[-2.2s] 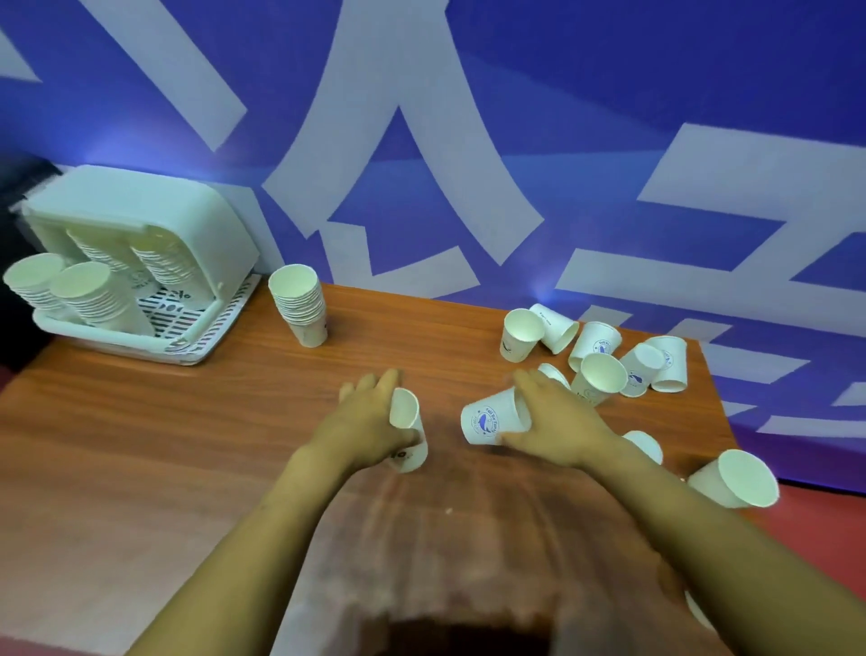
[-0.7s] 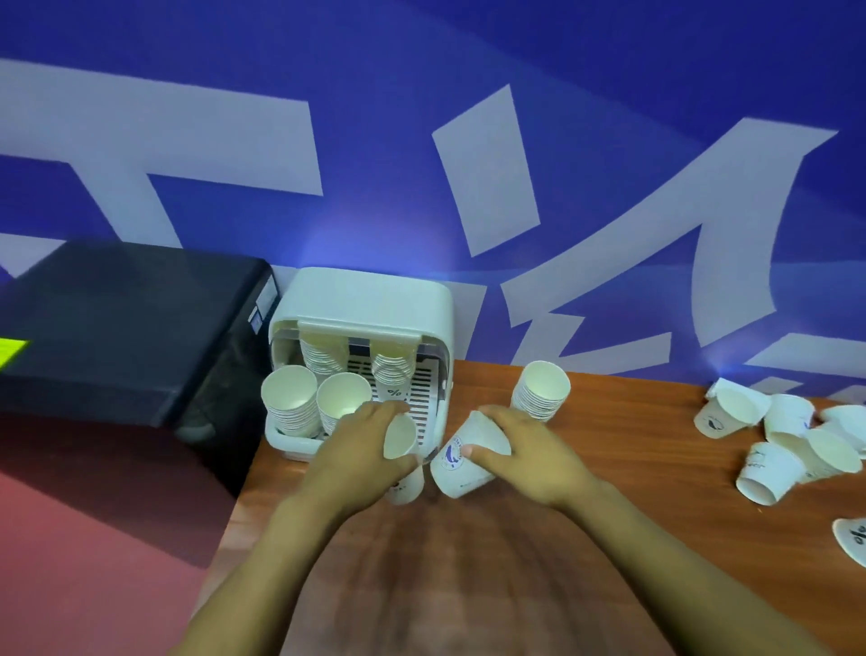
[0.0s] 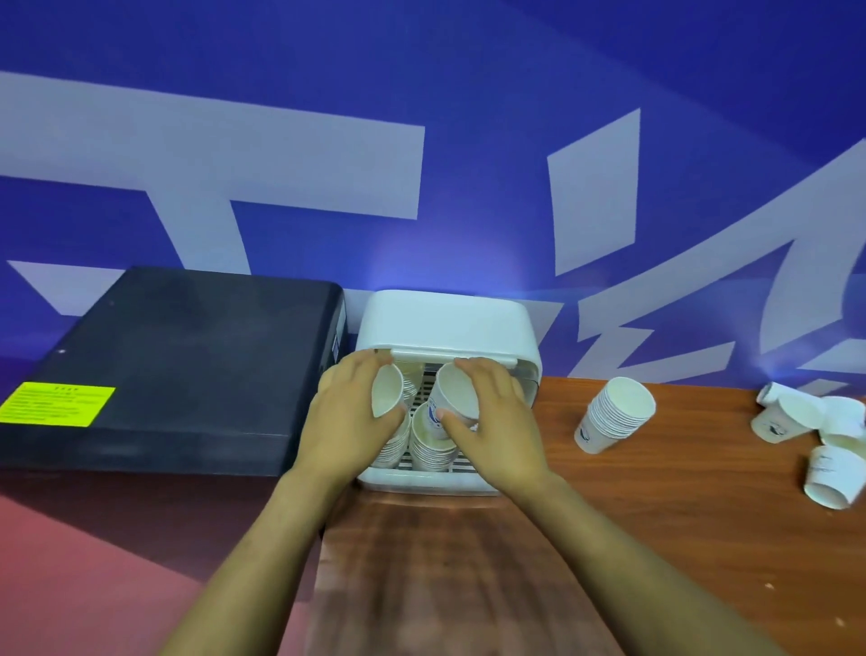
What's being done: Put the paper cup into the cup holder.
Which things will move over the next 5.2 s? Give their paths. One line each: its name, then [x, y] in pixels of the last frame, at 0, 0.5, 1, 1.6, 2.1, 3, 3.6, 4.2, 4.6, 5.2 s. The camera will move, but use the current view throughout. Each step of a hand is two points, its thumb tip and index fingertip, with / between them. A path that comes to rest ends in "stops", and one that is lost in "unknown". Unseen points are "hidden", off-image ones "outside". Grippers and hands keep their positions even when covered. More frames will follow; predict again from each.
white paper cup with dark print: [387, 396] [396, 427] [383, 422] stops
white paper cup with blue logo: [452, 399] [438, 428] stops
white HELLO smiley paper cup: hidden hidden hidden outside outside outside outside outside outside [782, 591]
left hand: [401, 401]/[394, 351] [418, 451]/[404, 391] [507, 527]/[509, 488] outside/[836, 593] outside outside outside outside outside [798, 595]/[748, 522]
right hand: [440, 411]/[455, 361] [432, 461]/[439, 398] [542, 529]/[536, 512] outside/[850, 607] outside outside outside outside outside outside/[837, 517]

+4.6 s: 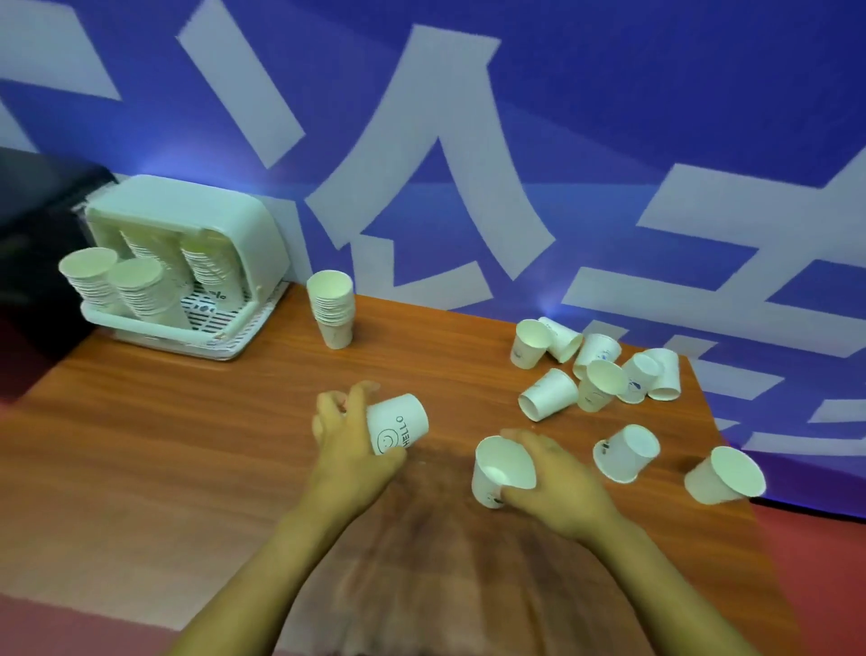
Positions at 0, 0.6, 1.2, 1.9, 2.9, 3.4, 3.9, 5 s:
white HELLO smiley paper cup: [395, 423] [307, 406] [191, 351] [179, 295] [210, 293] [141, 273] hidden hidden
white paper cup with small dark mark: [502, 471] [408, 411] [306, 373] [220, 318] [246, 312] [215, 301] stops
left hand: [398, 445]/[381, 384] [315, 409]/[310, 356] [198, 354]/[208, 313] [183, 307]/[201, 270] [214, 309]/[227, 278] [141, 279]/[154, 237] [151, 303]/[171, 275] [487, 389]/[488, 371]
right hand: [497, 488]/[499, 426] [400, 424]/[410, 373] [289, 381]/[314, 336] [194, 322]/[226, 285] [221, 316]/[243, 276] [181, 300]/[218, 267] [208, 348]/[230, 336] [542, 383]/[545, 367]

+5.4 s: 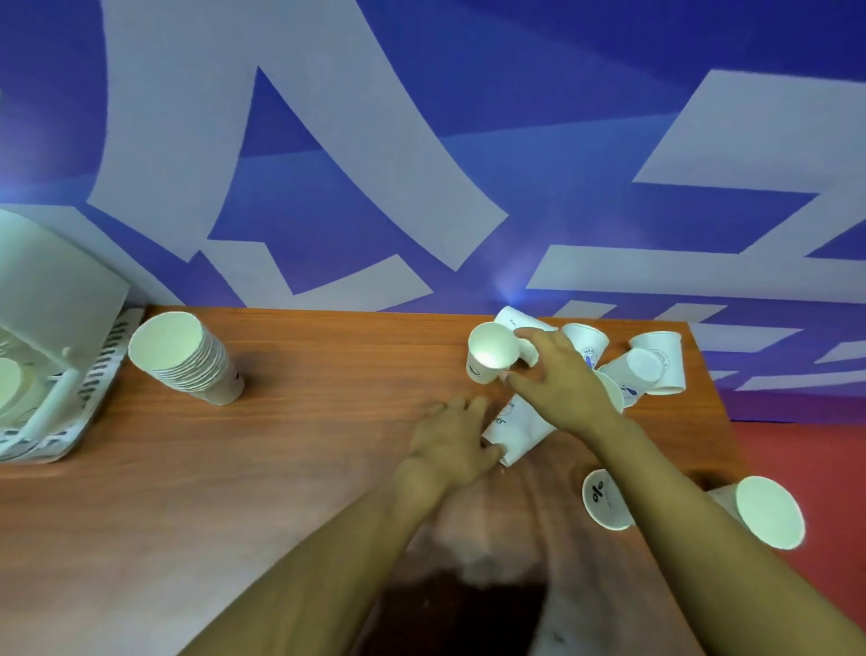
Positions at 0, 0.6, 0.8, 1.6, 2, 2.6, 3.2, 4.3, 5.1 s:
white paper cup with line drawing: [517, 430] [534, 421] [523, 429] [260, 509] [109, 518] outside outside outside hidden
white paper cup with dark logo: [491, 352] [488, 352] [488, 353] [402, 449] [299, 482] outside [37, 422] outside outside
left hand: [505, 442]/[490, 398] [544, 429]/[516, 382] [532, 448]/[509, 392] [270, 558]/[245, 462] [124, 563]/[111, 461] outside outside outside outside
right hand: [505, 371]/[514, 328] [473, 370]/[490, 311] [483, 362]/[495, 312] [352, 490]/[400, 394] [223, 547]/[286, 431] outside outside/[17, 365] outside [31, 556]/[74, 500]

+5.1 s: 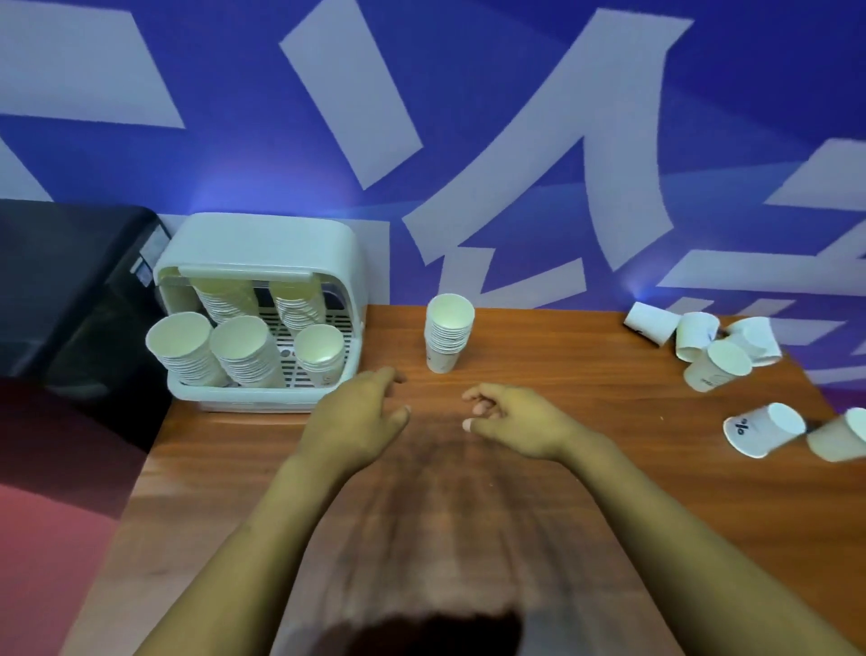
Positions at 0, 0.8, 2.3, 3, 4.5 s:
white paper cup with percent sign: [763, 430] [763, 430] [765, 433] [680, 421] [353, 376]
white paper cup with black lettering: [717, 365] [717, 365] [733, 360] [753, 382] [446, 380]
left hand: [409, 406]/[404, 377] [653, 447]/[637, 421] [793, 437]/[768, 402] [714, 440]/[663, 383] [356, 398]/[330, 331]
right hand: [463, 422]/[459, 398] [706, 459]/[692, 436] [745, 372]/[738, 331] [768, 397]/[761, 363] [428, 392]/[446, 345]

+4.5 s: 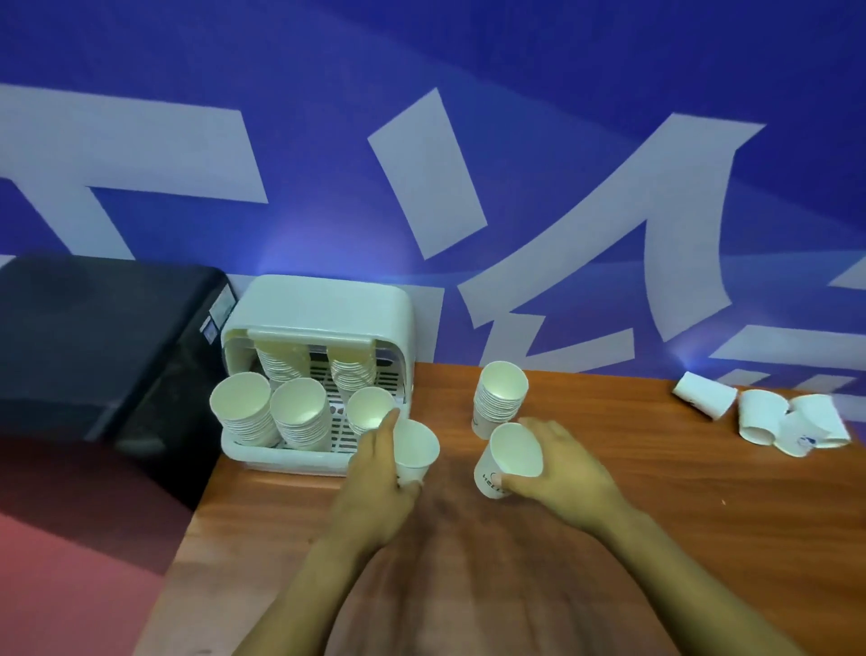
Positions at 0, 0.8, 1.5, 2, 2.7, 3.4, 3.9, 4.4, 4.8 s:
white paper cup with percent sign: [413, 450] [362, 394] [353, 401] [353, 401] hidden hidden hidden hidden hidden
white paper cup with black lettering: [507, 460] [431, 427] [394, 386] [376, 388] [370, 406] stops
left hand: [417, 476]/[393, 403] [358, 424]/[355, 359] [340, 422]/[343, 377] [320, 418]/[324, 374] [334, 423]/[336, 378] [604, 550]/[591, 507] [680, 545]/[661, 515] [833, 542]/[801, 508] outside
right hand: [494, 476]/[509, 423] [414, 441]/[439, 403] [375, 404]/[407, 354] [347, 400]/[383, 352] [384, 472]/[394, 432] [659, 550]/[639, 512] [758, 564]/[738, 538] outside outside

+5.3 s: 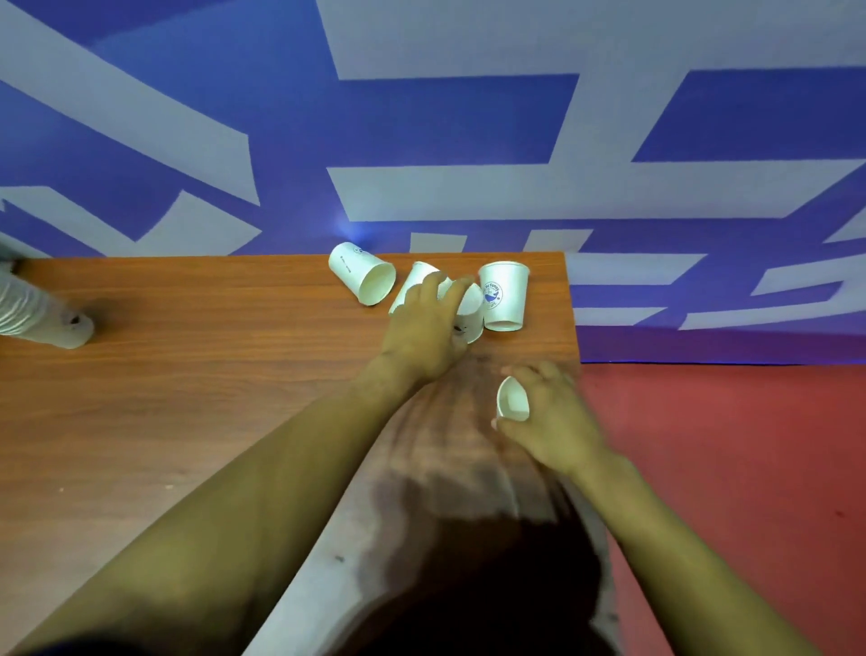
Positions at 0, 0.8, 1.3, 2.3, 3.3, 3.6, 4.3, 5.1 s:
white paper cup with blue logo: [465, 310] [412, 392] [272, 449] outside outside outside outside hidden
white paper cup with faint print: [513, 402] [498, 401] [374, 459] [17, 477] outside outside outside outside
left hand: [460, 332]/[465, 279] [397, 422]/[378, 373] [239, 503]/[198, 453] outside outside outside outside outside
right hand: [492, 422]/[501, 366] [473, 430]/[494, 366] [337, 486]/[365, 395] outside/[5, 405] outside outside outside outside

